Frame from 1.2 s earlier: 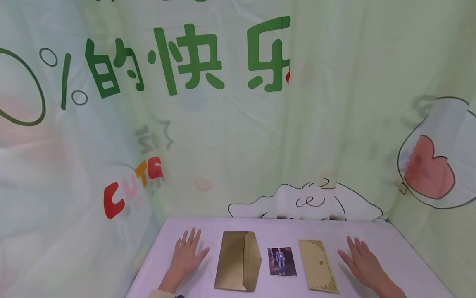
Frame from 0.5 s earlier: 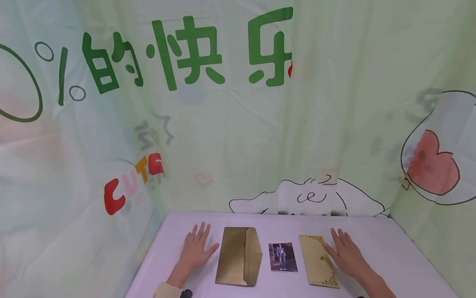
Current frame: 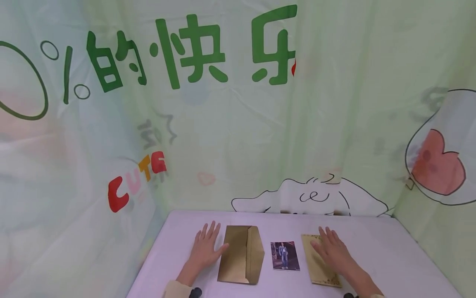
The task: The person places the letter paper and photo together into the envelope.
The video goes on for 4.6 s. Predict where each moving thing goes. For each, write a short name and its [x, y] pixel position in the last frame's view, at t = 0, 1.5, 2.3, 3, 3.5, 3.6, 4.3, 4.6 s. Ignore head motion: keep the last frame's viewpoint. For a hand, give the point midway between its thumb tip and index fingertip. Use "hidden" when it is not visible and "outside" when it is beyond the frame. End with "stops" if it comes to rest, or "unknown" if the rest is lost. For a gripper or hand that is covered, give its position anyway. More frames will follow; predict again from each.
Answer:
left hand: [234, 234] [256, 247] [261, 252] [255, 256] stops
right hand: [326, 235] [279, 248] [265, 255] [266, 254] [266, 252] [267, 252] [299, 247] [300, 247]

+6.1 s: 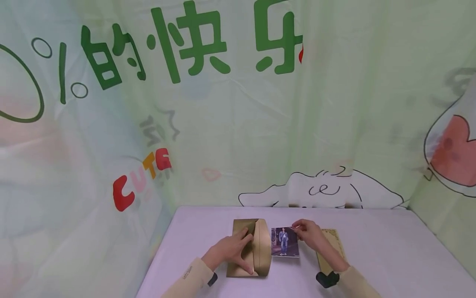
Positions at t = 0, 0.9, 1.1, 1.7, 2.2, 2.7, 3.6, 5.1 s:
photo of a person: [285, 242] [262, 248] [260, 248] [256, 250] hidden hidden hidden hidden
right hand: [305, 228] [282, 233] [278, 233] [268, 235] [263, 238] [263, 237] [291, 238] [349, 245]

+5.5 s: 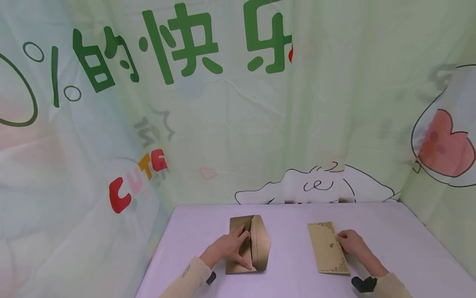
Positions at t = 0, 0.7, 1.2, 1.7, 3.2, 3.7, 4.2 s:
tan letter paper with ornate border: [328, 248] [329, 233] [316, 234] [298, 236] [258, 243] [255, 243] [253, 244]
right hand: [349, 237] [349, 223] [335, 223] [317, 225] [278, 233] [267, 233] [263, 233]

